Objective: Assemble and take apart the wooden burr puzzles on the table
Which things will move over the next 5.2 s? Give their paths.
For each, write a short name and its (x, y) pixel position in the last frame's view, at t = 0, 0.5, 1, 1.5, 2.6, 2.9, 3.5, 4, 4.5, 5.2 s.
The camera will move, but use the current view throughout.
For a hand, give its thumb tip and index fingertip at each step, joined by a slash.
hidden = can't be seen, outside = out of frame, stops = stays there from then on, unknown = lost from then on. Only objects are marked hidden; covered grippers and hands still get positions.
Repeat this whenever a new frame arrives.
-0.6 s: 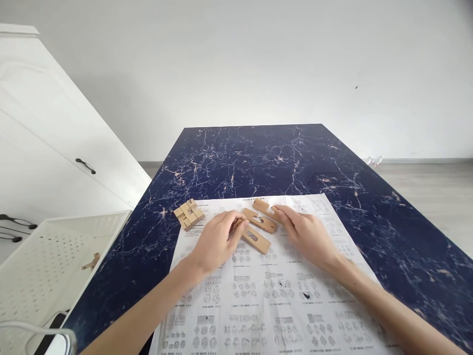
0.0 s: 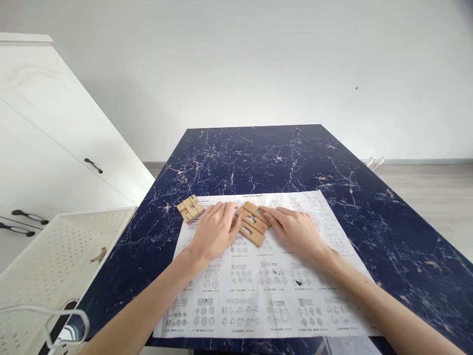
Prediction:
flat wooden plate with closed oval slot: (251, 234) (252, 257) (179, 284) (171, 261) (163, 253) (169, 246) stops
flat notched wooden plate marked 1: (253, 222) (260, 247) (185, 274) (178, 249) (171, 240) (177, 234) stops
flat notched wooden plate marked 3: (256, 211) (263, 233) (192, 256) (187, 235) (179, 229) (184, 222) stops
left hand: (239, 215)/(238, 212) (270, 259)/(272, 228) (190, 279)/(197, 251) (186, 251)/(182, 223) (166, 255)/(151, 227) (151, 242)/(146, 225) (148, 242)/(142, 228) (150, 243)/(147, 229) (152, 236)/(150, 227) (208, 203)/(192, 190)
right hand: (269, 213)/(260, 210) (271, 211)/(267, 213) (272, 215)/(268, 217) (271, 217)/(268, 219) (269, 219)/(266, 219) (280, 232)/(270, 226) unknown

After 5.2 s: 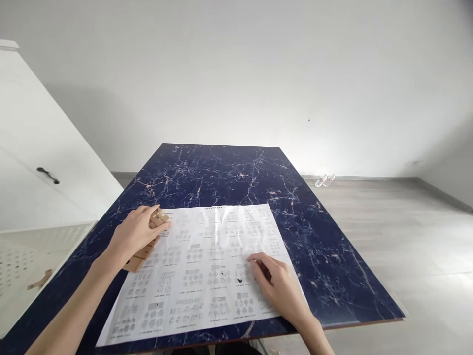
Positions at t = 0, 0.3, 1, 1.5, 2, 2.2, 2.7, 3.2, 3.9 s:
pale notched wooden bar marked 1: (153, 222) (154, 219) (199, 237) (223, 253) (222, 248) (222, 248) (219, 248) (217, 247) (216, 238)
pale notched wooden bar marked 2: (157, 218) (160, 217) (206, 236) (230, 251) stops
pale notched wooden bar marked 3: (163, 215) (165, 214) (213, 233) (237, 248) stops
left hand: (171, 220)/(159, 207) (173, 217)/(165, 206) (219, 244)/(215, 219) (242, 264)/(241, 235) (231, 266)/(230, 230) (229, 264)/(228, 231) (225, 263)/(225, 233) (217, 261)/(225, 231) (210, 245)/(221, 230)

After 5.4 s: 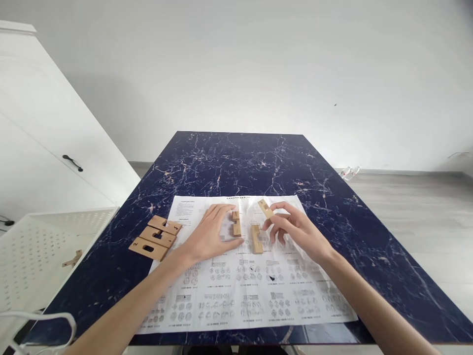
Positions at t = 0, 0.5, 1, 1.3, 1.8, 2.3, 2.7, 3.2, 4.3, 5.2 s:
pale notched wooden bar marked 1: (236, 223) (232, 213) (229, 209) (232, 213) (233, 222) (244, 212) (245, 219) (245, 232) stops
pale notched wooden bar marked 3: (267, 210) (255, 206) (256, 207) (256, 206) (249, 223) (242, 225) (245, 217) (245, 222) stops
left hand: (244, 240)/(237, 210) (238, 225)/(236, 199) (231, 209)/(232, 206) (238, 214)/(235, 212) (249, 232)/(241, 224) (247, 222)/(254, 223) (251, 230)/(250, 205) (253, 241)/(252, 215) (253, 238)/(254, 224) (255, 248)/(253, 220)
right hand: (269, 214)/(267, 215) (259, 208)/(256, 207) (262, 204)/(257, 206) (264, 204)/(257, 208) (260, 214)/(251, 219) (252, 218)/(245, 223) (252, 220)/(255, 222) (252, 218)/(257, 229) (252, 222)/(253, 224) (254, 224)/(253, 225)

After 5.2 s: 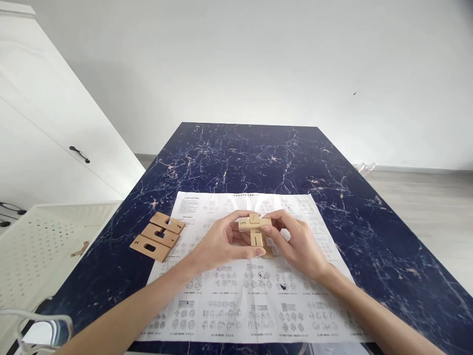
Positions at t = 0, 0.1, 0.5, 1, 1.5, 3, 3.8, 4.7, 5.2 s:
pale notched wooden bar marked 1: (256, 234) (256, 234) (256, 233) (240, 212) (246, 220) (244, 217) (235, 209) (250, 227) (251, 227)
pale notched wooden bar marked 2: (268, 251) (268, 251) (268, 251) (267, 242) (273, 221) (277, 238) (264, 220) (262, 226) (265, 226)
pale notched wooden bar marked 3: (255, 224) (255, 224) (254, 223) (237, 206) (244, 212) (243, 209) (233, 200) (249, 219) (249, 219)
left hand: (267, 255)/(264, 222) (267, 255)/(264, 222) (265, 251)/(262, 220) (253, 225)/(242, 199) (261, 236)/(248, 203) (257, 231)/(244, 200) (248, 221)/(236, 193) (257, 241)/(253, 209) (256, 243)/(252, 207)
right hand: (265, 226)/(263, 226) (264, 226)/(262, 226) (262, 225)/(262, 223) (264, 263)/(259, 225) (280, 220)/(263, 209) (268, 228)/(264, 233) (272, 222)/(255, 213) (263, 223)/(261, 243) (266, 227)/(256, 223)

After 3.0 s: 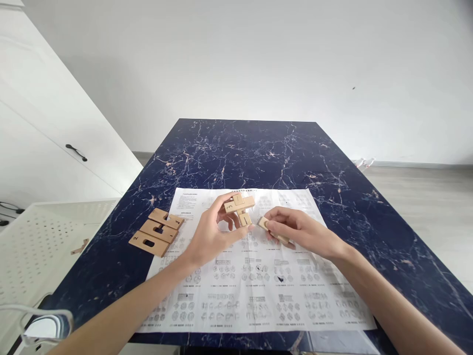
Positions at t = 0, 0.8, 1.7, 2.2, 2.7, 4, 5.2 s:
pale notched wooden bar marked 1: (241, 212) (232, 204) (247, 222) (248, 222) (247, 222) (250, 230) (292, 187)
pale notched wooden bar marked 2: (273, 231) (261, 215) (258, 221) (261, 221) (260, 223) (253, 228) (292, 185)
pale notched wooden bar marked 3: (239, 204) (229, 196) (245, 214) (246, 214) (245, 214) (249, 222) (293, 187)
left hand: (254, 226)/(241, 195) (245, 216)/(232, 189) (254, 236)/(250, 204) (253, 238)/(249, 203) (253, 237)/(251, 205) (260, 253)/(255, 209) (237, 222)/(239, 210)
right hand: (265, 222)/(261, 228) (269, 216)/(252, 208) (259, 217)/(258, 237) (263, 222)/(253, 218) (260, 228)/(253, 210) (263, 225)/(259, 225) (291, 192)/(294, 195)

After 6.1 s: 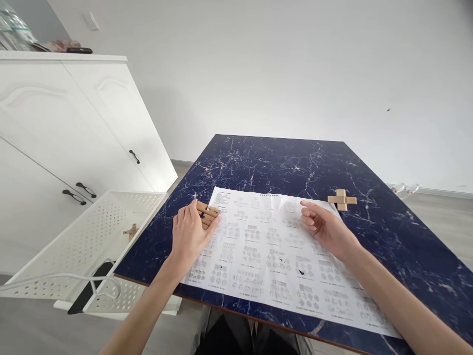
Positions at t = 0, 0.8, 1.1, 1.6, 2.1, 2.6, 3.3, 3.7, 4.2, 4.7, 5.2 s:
flat wooden plate with closed oval slot: hidden (187, 221) (197, 227) (203, 228) (216, 228) (244, 224) (252, 222) (258, 221) (256, 218) (255, 217) (246, 206)
flat notched wooden plate marked 1: (206, 218) (214, 222) (213, 221) (212, 222) (224, 219) (249, 222) (268, 229) (268, 223) stops
flat notched wooden plate marked 3: (208, 209) (220, 214) (222, 216) (221, 217) (231, 213) (254, 219) (279, 225) (279, 225) (281, 224) stops
left hand: (218, 217)/(199, 199) (227, 225)/(214, 197) (215, 232)/(193, 203) (211, 236)/(199, 201) (232, 233)/(226, 200) (258, 232)/(258, 206) (287, 250)/(286, 212) (272, 245)/(273, 205) (266, 244)/(265, 196) (262, 239)/(262, 196) (255, 201)/(262, 197)
right hand: (305, 203)/(305, 204) (299, 208)/(294, 212) (298, 209)/(293, 214) (297, 209)/(293, 214) (296, 210)/(293, 215) (295, 209)/(292, 216) (285, 217)/(285, 224) (276, 239)/(275, 208) (278, 236)/(278, 207) stops

